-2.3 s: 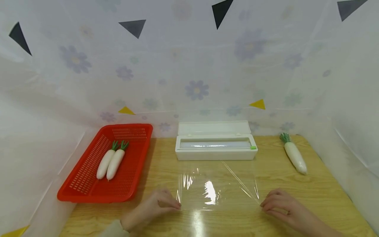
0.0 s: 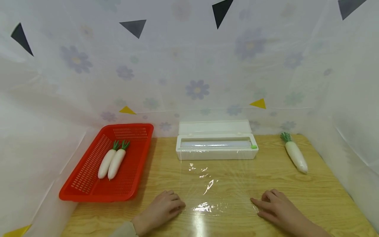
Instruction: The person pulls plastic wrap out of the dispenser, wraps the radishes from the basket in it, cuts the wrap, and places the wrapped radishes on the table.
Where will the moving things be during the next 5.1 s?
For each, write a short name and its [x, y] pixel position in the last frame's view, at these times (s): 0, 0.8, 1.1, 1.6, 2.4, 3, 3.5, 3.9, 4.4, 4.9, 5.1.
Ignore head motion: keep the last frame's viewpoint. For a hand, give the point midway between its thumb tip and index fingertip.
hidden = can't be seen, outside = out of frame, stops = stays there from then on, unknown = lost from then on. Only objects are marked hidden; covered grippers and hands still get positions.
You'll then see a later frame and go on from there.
white radish with green top: [117, 161] [117, 161] [117, 161] [117, 161] [117, 161] [122, 160] [124, 151] [131, 145] [160, 149] [197, 175] [208, 183]
left hand: [185, 209] [150, 144] [134, 133] [123, 143] [123, 157] [124, 160] [125, 152] [132, 143] [162, 147] [199, 177] [208, 185]

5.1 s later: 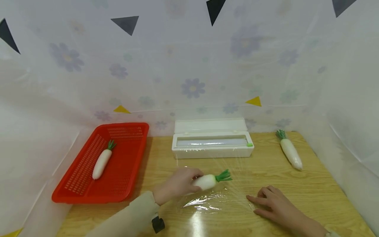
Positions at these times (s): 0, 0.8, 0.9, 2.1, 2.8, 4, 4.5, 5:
white radish with green top: [204, 183] [218, 191] [219, 192] [218, 191] [217, 190] stops
left hand: [205, 184] [222, 192] [222, 193] [221, 192] [217, 189] [193, 211] [193, 202] [194, 188]
right hand: [252, 204] [252, 205] [252, 205] [252, 205] [254, 206] [251, 206] [251, 195] [250, 188]

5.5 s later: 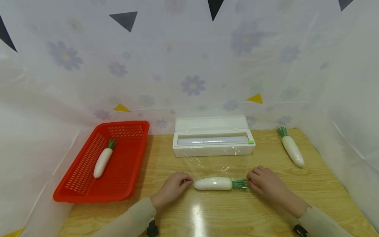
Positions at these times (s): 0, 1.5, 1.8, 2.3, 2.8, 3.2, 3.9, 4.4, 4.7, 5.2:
clear plastic wrap sheet: [216, 170] [216, 169] [217, 169] [216, 168] [216, 168] [216, 166] [215, 164] [215, 162] stops
white radish with green top: [216, 184] [218, 184] [217, 183] [217, 181] [218, 180] [217, 177] [216, 174] [216, 171] [215, 170] [215, 166]
left hand: [194, 182] [211, 185] [211, 184] [211, 182] [211, 182] [211, 178] [210, 173] [209, 172] [209, 171] [208, 166]
right hand: [250, 183] [230, 186] [228, 183] [228, 185] [230, 182] [228, 178] [224, 175] [227, 173] [227, 170] [227, 167]

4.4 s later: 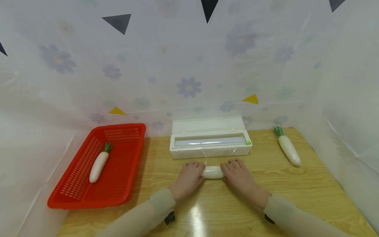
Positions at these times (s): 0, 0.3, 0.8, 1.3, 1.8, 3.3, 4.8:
white radish with green top: [213, 172] [213, 171] [213, 167] [212, 164] [212, 162] [205, 161] [205, 161]
left hand: [207, 173] [206, 172] [205, 168] [204, 165] [205, 164] [234, 149] [250, 142]
right hand: [225, 174] [224, 171] [225, 168] [224, 165] [225, 164] [247, 142] [248, 143]

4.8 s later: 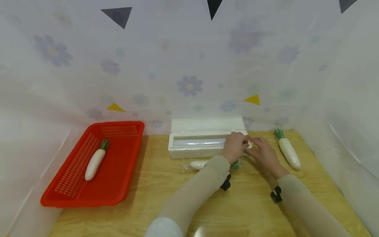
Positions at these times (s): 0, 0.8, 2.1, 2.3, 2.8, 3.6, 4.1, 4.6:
left hand: [250, 144] [247, 146] [213, 147] [207, 146] [192, 147] [179, 147] [175, 147] [174, 147]

